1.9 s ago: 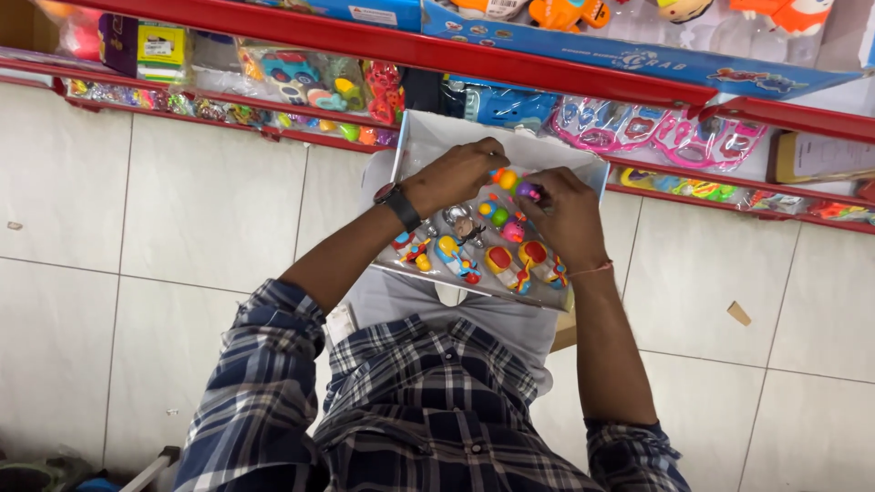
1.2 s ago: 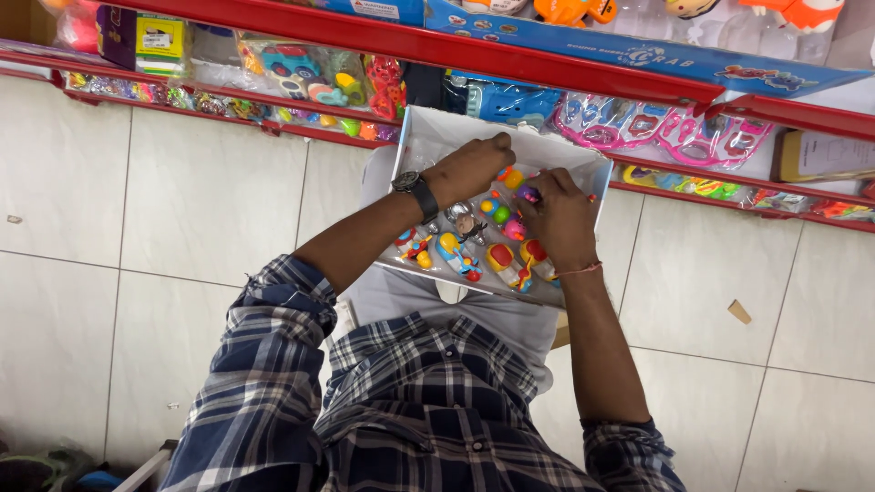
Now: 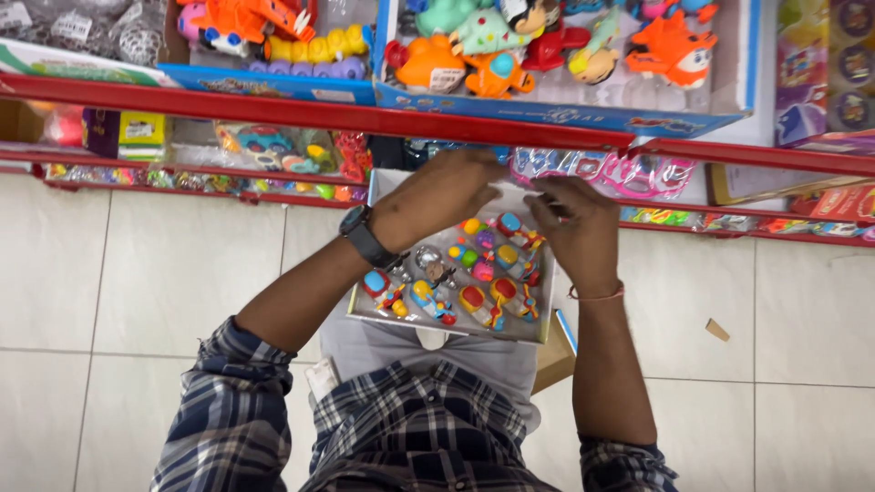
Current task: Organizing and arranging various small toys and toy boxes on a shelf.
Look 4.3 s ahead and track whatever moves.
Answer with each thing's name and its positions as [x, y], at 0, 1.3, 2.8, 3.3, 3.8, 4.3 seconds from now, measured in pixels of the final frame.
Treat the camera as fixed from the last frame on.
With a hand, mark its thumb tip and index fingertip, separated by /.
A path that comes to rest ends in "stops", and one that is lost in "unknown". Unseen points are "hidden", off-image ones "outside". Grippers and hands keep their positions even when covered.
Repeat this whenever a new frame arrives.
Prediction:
caterpillar toy with orange head: hidden [652, 1] [457, 195] [416, 212] [411, 216] [412, 219]
left hand: [492, 194]/[501, 179] [616, 32]/[621, 5] [428, 208]/[442, 184] [394, 214]/[409, 197] [397, 212]/[407, 200] [392, 214]/[406, 205]
right hand: [528, 202]/[534, 183] [664, 16]/[673, 1] [476, 208]/[479, 179] [425, 227]/[425, 208] [420, 238]/[419, 217] [421, 238]/[419, 218]

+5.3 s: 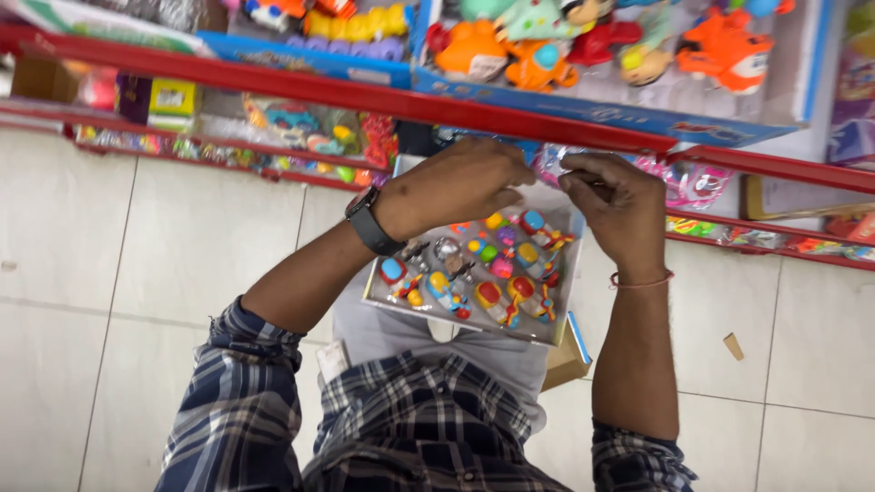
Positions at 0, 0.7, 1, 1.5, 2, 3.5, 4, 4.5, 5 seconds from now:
caterpillar toy with pink head: [759, 5] [755, 14] outside [775, 16] [623, 97] [413, 224] [405, 220] stops
left hand: [516, 202]/[530, 181] [692, 34]/[714, 23] [683, 35]/[716, 15] [711, 26]/outside [563, 154]/[609, 105] [416, 238]/[409, 225] [393, 210]/[398, 202] stops
right hand: [565, 180]/[569, 159] [753, 28]/outside [767, 15]/outside [801, 42]/[824, 5] [659, 83]/[672, 43] [411, 233]/[410, 222] [412, 242]/[409, 224] stops

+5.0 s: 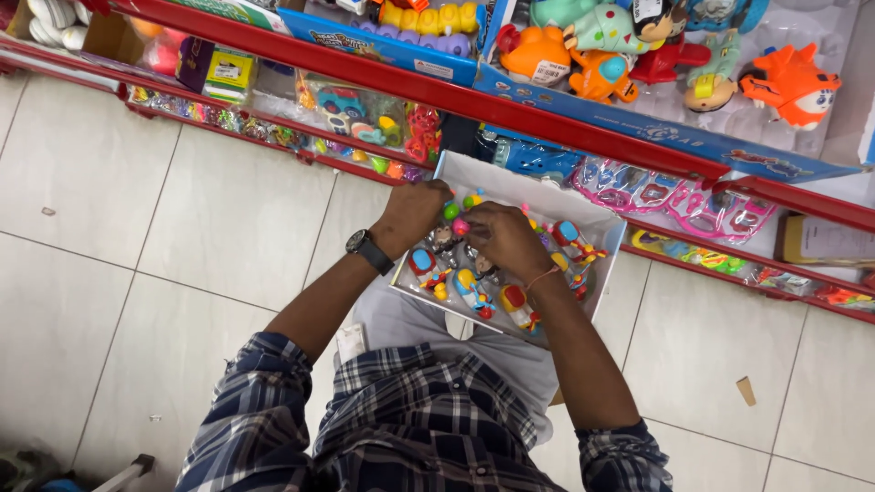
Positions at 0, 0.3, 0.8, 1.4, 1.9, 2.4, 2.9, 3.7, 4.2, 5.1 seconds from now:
white cardboard toy display box: [509, 250] [509, 250] [509, 250] [512, 258] [520, 262] [534, 268] [552, 275] [679, 136] outside outside
left hand: [438, 211]/[446, 202] [437, 199]/[444, 184] [434, 213]/[424, 203] [427, 239]/[424, 224] [424, 247]/[422, 227] [417, 268]/[415, 231] [402, 301]/[402, 241] [427, 175]/[425, 96] outside outside
right hand: [466, 240]/[461, 220] [507, 227]/[505, 208] [611, 258]/[619, 249] [605, 290]/[607, 280] [620, 297]/[623, 285] [650, 308]/[656, 289] [701, 335]/[705, 305] outside outside outside

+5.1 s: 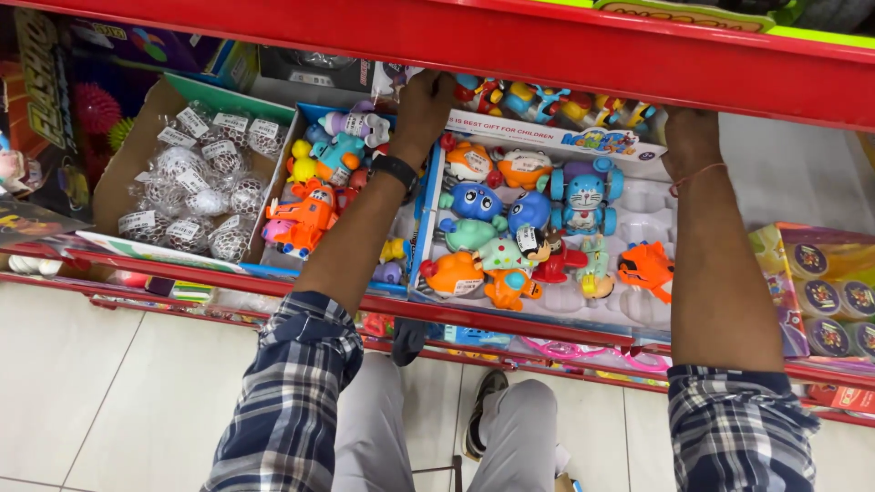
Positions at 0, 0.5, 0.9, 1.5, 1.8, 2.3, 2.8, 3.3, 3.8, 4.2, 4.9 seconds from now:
white cardboard toy display box: [554, 116] [561, 123] [561, 118] [556, 114] [553, 113] [555, 110] [552, 110] [561, 118] [566, 107] [575, 108] [555, 120]
left hand: [449, 74]/[450, 83] [451, 80]/[453, 91] [439, 82]/[439, 102] [431, 97]/[440, 85] [429, 94]/[439, 83] [431, 97]/[440, 77] [428, 100]/[438, 82] [446, 76]/[442, 86] [466, 84]/[455, 84] [514, 106]/[498, 71] [554, 199]/[579, 125]
right hand: [665, 86]/[681, 69] [677, 115]/[660, 116] [651, 168]/[655, 122] [660, 140]/[666, 124] [659, 134]/[666, 125] [659, 132]/[663, 119] [655, 134]/[661, 120] [685, 115]/[674, 112] [676, 123]/[672, 101] [700, 98]/[710, 81] [641, 109]/[644, 88]

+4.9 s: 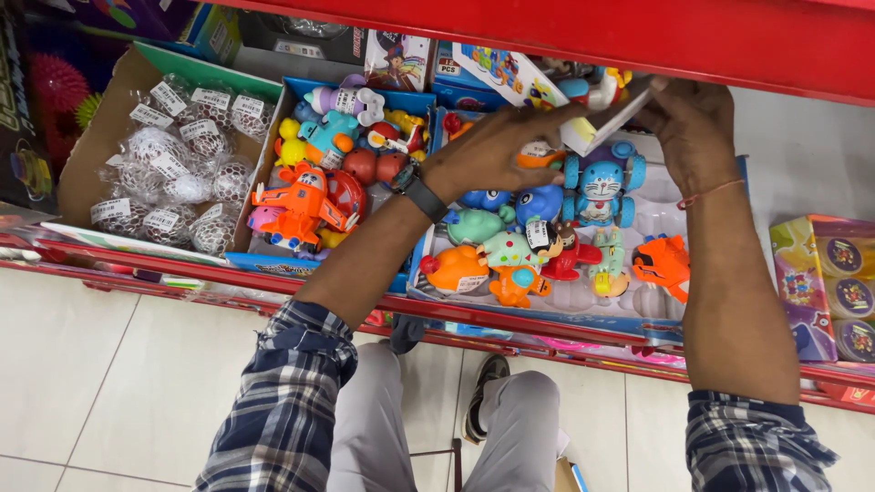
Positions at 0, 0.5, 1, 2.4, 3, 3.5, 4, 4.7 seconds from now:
white cardboard toy display box: [561, 93] [575, 92] [568, 93] [546, 76] [541, 76] [545, 82] [541, 82] [527, 87]
left hand: [558, 183]/[588, 99] [501, 62]/[490, 22] [488, 83]/[482, 22] [477, 82]/[472, 32] [476, 83]/[472, 32] [488, 89]/[479, 31] [496, 88]/[474, 33] [471, 71]/[444, 15]
right hand: [659, 79]/[663, 54] [646, 92]/[654, 57] [659, 92]/[664, 55] [606, 109]/[626, 45] [606, 104]/[612, 90] [607, 119]/[617, 98] [605, 124]/[616, 105] [609, 141]/[596, 123]

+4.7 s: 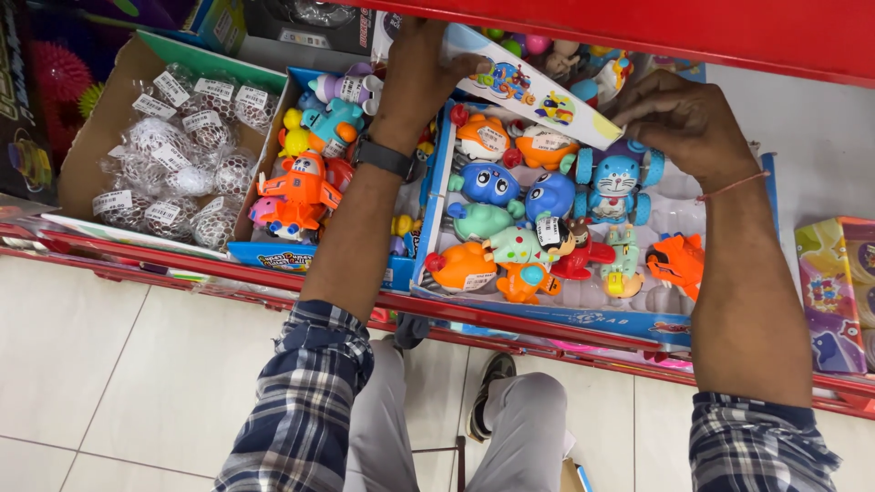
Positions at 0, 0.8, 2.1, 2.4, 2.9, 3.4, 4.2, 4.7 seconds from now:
white cardboard toy display box: [547, 79] [553, 92] [592, 91] [599, 75] [585, 77] [591, 80] stops
left hand: [487, 61]/[461, 1] [484, 61]/[473, 22] [530, 137]/[535, 25] [503, 106]/[515, 63] [480, 80]/[468, 59] [481, 92]/[459, 77] [489, 63]/[462, 69] [488, 54]/[462, 59]
right hand: [631, 138]/[618, 119] [616, 152]/[608, 126] [737, 73]/[758, 41] [736, 90]/[753, 61] [717, 105]/[714, 95] [706, 110]/[704, 112] [708, 107]/[703, 105] [705, 115]/[708, 91]

